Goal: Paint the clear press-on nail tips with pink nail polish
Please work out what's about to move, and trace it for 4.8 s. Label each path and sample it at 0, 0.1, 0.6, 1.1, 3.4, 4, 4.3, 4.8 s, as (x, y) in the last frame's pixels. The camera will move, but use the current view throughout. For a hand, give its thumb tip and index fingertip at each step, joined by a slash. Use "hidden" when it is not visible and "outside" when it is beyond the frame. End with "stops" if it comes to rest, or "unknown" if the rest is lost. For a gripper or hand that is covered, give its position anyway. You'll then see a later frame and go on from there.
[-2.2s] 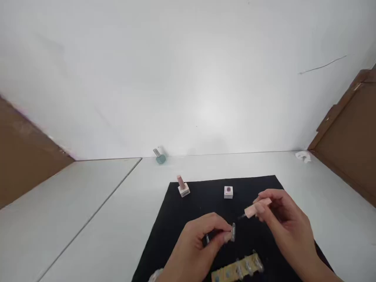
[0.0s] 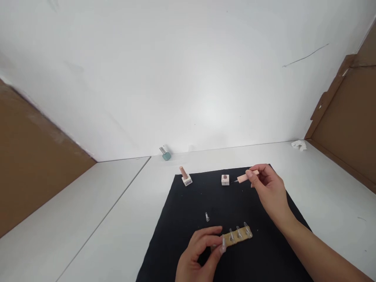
pink nail polish brush cap: (247, 176) (247, 177) (245, 179) (243, 180) (238, 192) (237, 184) (238, 180) (232, 192)
small clear press-on nail tip: (207, 216) (207, 216) (207, 216) (207, 216) (231, 220) (221, 205) stops
right hand: (247, 169)/(250, 173) (247, 169)/(250, 173) (244, 172)/(247, 177) (243, 172)/(245, 178) (232, 185)/(239, 192) (238, 175)/(237, 179) (237, 173)/(239, 180) (228, 187)/(232, 191)

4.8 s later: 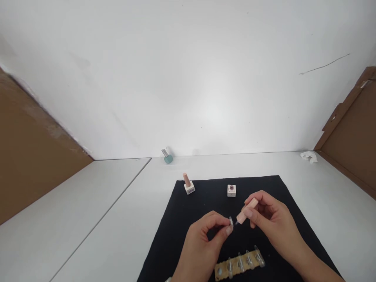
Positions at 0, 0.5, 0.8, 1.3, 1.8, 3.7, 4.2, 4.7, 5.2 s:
pink nail polish brush cap: (247, 211) (251, 206) (249, 209) (248, 218) (249, 208) (253, 204) (236, 236) (243, 219) (245, 216)
small clear press-on nail tip: (231, 224) (232, 224) (233, 226) (237, 231) (239, 235) hidden hidden (221, 268) (221, 268)
left hand: (230, 226)/(231, 234) (234, 229)/(232, 234) (233, 228)/(232, 235) (233, 232)/(235, 241) (235, 236)/(238, 243) unknown
right hand: (243, 205)/(246, 207) (245, 204)/(249, 207) (244, 207)/(248, 209) (242, 215)/(246, 218) (243, 207)/(248, 211) (248, 200)/(253, 206) (230, 236)/(237, 240) (237, 216)/(244, 222) (239, 213)/(247, 219)

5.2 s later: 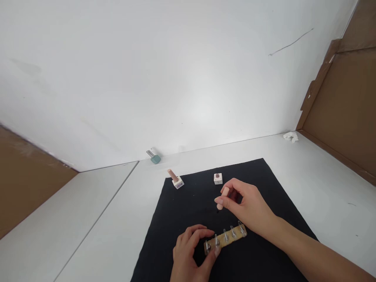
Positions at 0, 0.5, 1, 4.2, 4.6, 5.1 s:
pink nail polish brush cap: (223, 198) (225, 195) (224, 196) (227, 184) (233, 182) (222, 211)
clear press-on nail tip: (217, 241) (216, 241) (217, 242) (205, 214) (206, 217) (202, 217)
left hand: (213, 244)/(214, 238) (212, 240)/(215, 245) (211, 241)/(213, 246) (201, 212)/(206, 217) (198, 220)/(210, 215) (195, 218)/(210, 214)
right hand: (217, 197)/(224, 201) (218, 193)/(226, 198) (218, 195)/(225, 200) (226, 177)/(223, 190) (232, 183)/(223, 184) (217, 208)/(207, 217)

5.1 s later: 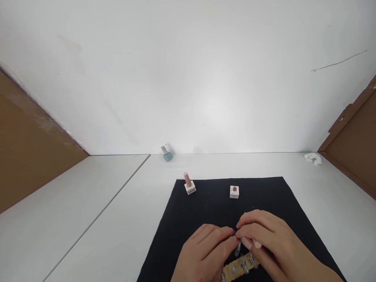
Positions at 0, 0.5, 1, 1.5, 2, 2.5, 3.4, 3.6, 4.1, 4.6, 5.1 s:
pink nail polish brush cap: (256, 242) (258, 241) (261, 230) (269, 207) (251, 220) (272, 229) (257, 244) (257, 245) (258, 247) (269, 220) (272, 218)
clear press-on nail tip: (238, 248) (238, 248) (238, 249) (231, 233) (237, 238) (234, 234) (237, 239) (236, 240) (235, 239) (229, 232) (232, 232)
left hand: (227, 247)/(240, 242) (231, 248)/(242, 242) (226, 249)/(239, 246) (224, 233)/(233, 238) (229, 238)/(239, 244) (225, 236)/(232, 242) (226, 236)/(237, 240) (230, 238)/(239, 245) (229, 236)/(237, 245) (224, 231)/(230, 236) (228, 233)/(233, 240)
right hand: (250, 236)/(237, 245) (246, 238)/(245, 253) (251, 224)/(247, 237) (272, 202)/(261, 204) (251, 211)/(249, 213) (266, 229)/(254, 230) (241, 235)/(237, 233) (236, 239)/(236, 235) (237, 240)/(236, 234) (258, 225)/(251, 204) (276, 203)/(266, 220)

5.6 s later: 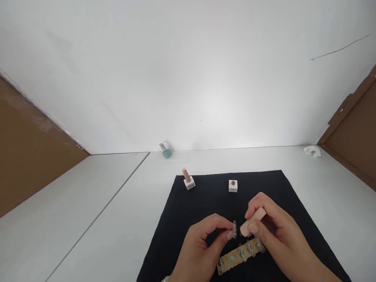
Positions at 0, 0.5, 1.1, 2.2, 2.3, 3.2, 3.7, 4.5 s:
pink nail polish brush cap: (253, 222) (251, 216) (249, 230) (251, 227) (254, 212) (269, 196) (272, 198) (268, 199)
clear press-on nail tip: (235, 230) (236, 230) (238, 238) (241, 244) (240, 239) (238, 257) (237, 254) (234, 253)
left hand: (231, 230)/(236, 237) (233, 230)/(234, 237) (234, 235)/(238, 241) (234, 237)/(239, 247) (234, 236)/(238, 246) (228, 255)/(236, 263) (227, 254)/(233, 258) (222, 259)/(232, 260)
right hand: (246, 216)/(248, 223) (249, 213)/(247, 220) (243, 224)/(245, 233) (244, 221)/(248, 233) (249, 208)/(250, 217) (266, 190)/(264, 197) (268, 191)/(266, 200) (264, 193)/(263, 201)

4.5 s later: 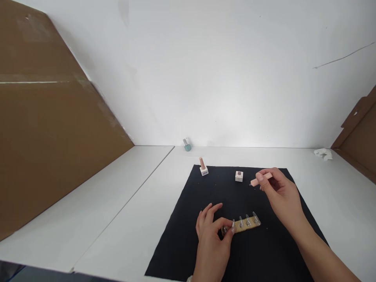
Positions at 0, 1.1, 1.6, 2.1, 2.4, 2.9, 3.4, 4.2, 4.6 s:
left hand: (224, 229)/(232, 231) (225, 229)/(231, 231) (217, 232)/(218, 233) (220, 230)/(222, 234) (219, 229)/(222, 232) (218, 229)/(222, 235) (240, 234)/(240, 215) (239, 228)/(242, 224) (238, 222)/(245, 224)

